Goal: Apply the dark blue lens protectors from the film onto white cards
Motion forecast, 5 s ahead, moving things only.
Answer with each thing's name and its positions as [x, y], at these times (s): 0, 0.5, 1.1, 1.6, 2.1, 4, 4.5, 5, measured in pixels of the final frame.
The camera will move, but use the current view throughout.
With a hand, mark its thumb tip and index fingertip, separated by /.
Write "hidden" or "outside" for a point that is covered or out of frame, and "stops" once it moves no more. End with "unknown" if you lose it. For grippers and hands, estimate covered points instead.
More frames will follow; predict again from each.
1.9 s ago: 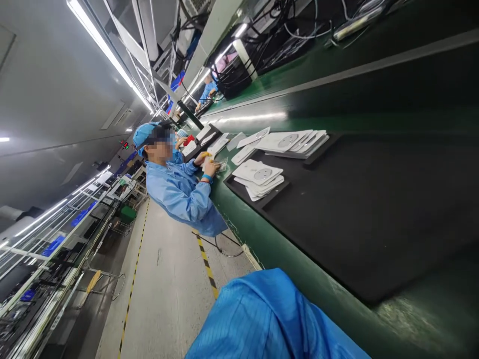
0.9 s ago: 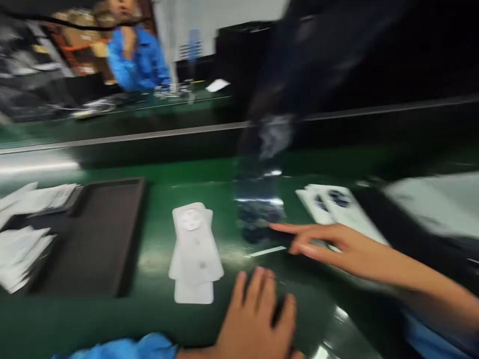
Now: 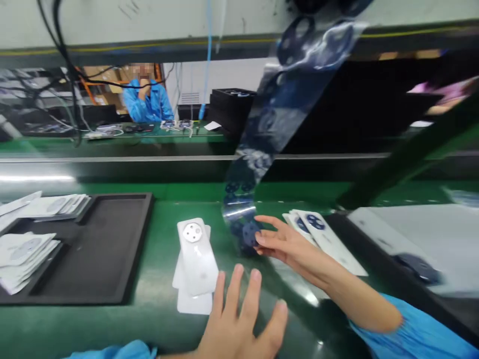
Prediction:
clear film strip of lens protectors: [243, 177] [241, 185] [241, 185] [241, 185] [241, 185] [241, 185] [241, 185] [246, 192]
white phone-shaped card: [198, 257] [208, 270] [211, 272] [212, 273] [212, 274] hidden [334, 239] [334, 239]
white phone-shaped card: hidden hidden hidden hidden hidden [197, 261] [206, 273] [208, 277]
dark blue round lens protector: [251, 234] [195, 233] [203, 249] [203, 248] [203, 249] hidden [317, 219] [317, 219]
left hand: [289, 357]/[278, 297] [226, 305]/[220, 272] [227, 302]/[221, 272] [227, 302]/[221, 272] [228, 303]/[221, 272] [227, 306]/[227, 280] [227, 309]/[229, 289] [238, 336]/[245, 288]
right hand: [254, 235]/[251, 221] [194, 231]/[200, 219] [200, 243]/[206, 227] stops

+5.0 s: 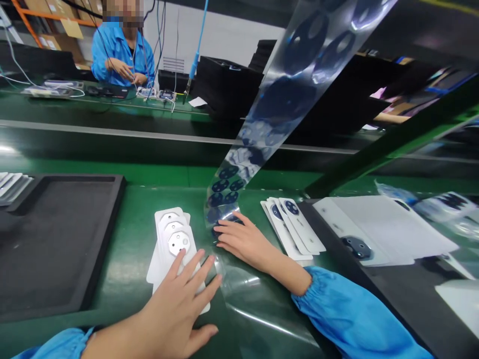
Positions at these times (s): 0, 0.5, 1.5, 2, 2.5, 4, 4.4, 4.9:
dark blue round lens protector: hidden hidden [230, 223] [176, 233] [179, 240] [183, 239] stops
left hand: [213, 324]/[223, 278] [220, 328]/[222, 280] [219, 330]/[221, 279] [209, 307]/[202, 276] [210, 305]/[200, 280] [206, 304]/[199, 280] stops
right hand: [221, 243]/[216, 244] [227, 250]/[230, 250] [236, 228]/[241, 232] [182, 229]/[177, 221] [181, 235]/[169, 218] [185, 234]/[175, 221] stops

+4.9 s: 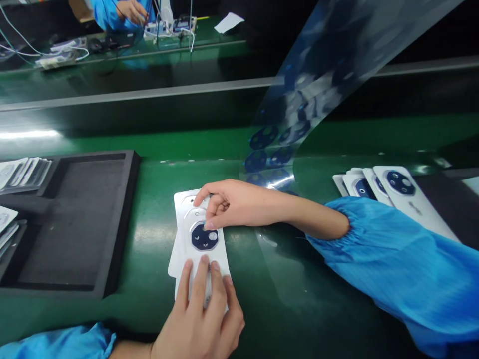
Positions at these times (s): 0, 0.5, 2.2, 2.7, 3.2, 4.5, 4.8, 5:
clear film strip of lens protectors: [281, 132] [281, 132] [281, 132] [281, 132] [300, 91] [322, 126] [333, 140] [315, 142]
white phone-shaped card: [206, 268] [205, 268] [414, 214] outside stops
dark blue round lens protector: [204, 236] [204, 236] [450, 164] [430, 201] stops
right hand: [207, 230]/[196, 209] [207, 229]/[196, 211] outside [440, 155]/[383, 152] [252, 228]/[249, 195] [268, 238]/[252, 224] [281, 265]/[257, 253] [278, 267]/[255, 256]

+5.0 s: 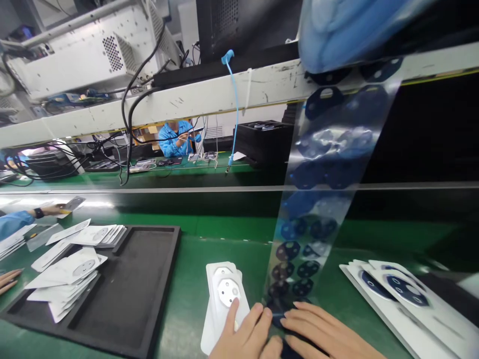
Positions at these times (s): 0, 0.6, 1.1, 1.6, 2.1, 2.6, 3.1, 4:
clear film strip of lens protectors: [303, 237] [296, 235] [292, 234] stops
white phone-shaped card: [231, 319] [236, 324] [246, 322] stops
dark blue round lens protector: hidden [291, 328] [230, 281] [227, 290] stops
left hand: [273, 345]/[271, 341] outside/[268, 338] outside/[255, 328] outside/[256, 335] outside/[256, 334] outside/[255, 336] outside/[256, 335] outside/[255, 330]
right hand: [305, 344]/[286, 335] [295, 322]/[282, 303] [238, 279]/[240, 268] [234, 290]/[235, 277] [234, 291]/[236, 278] [234, 292]/[237, 279] [234, 291]/[238, 279] [226, 279]/[239, 282]

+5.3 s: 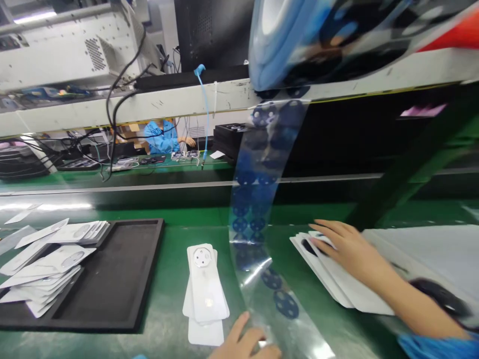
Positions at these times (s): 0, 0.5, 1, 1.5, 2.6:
clear film strip of lens protectors: [251, 214] [257, 211] [248, 202] [243, 199] [238, 199]
left hand: outside outside outside outside/[262, 325] [273, 292]/[257, 260]
right hand: [312, 237]/[305, 230] [248, 295]/[242, 245] [245, 274]/[236, 257] [248, 271]/[241, 269] [262, 280]/[253, 262]

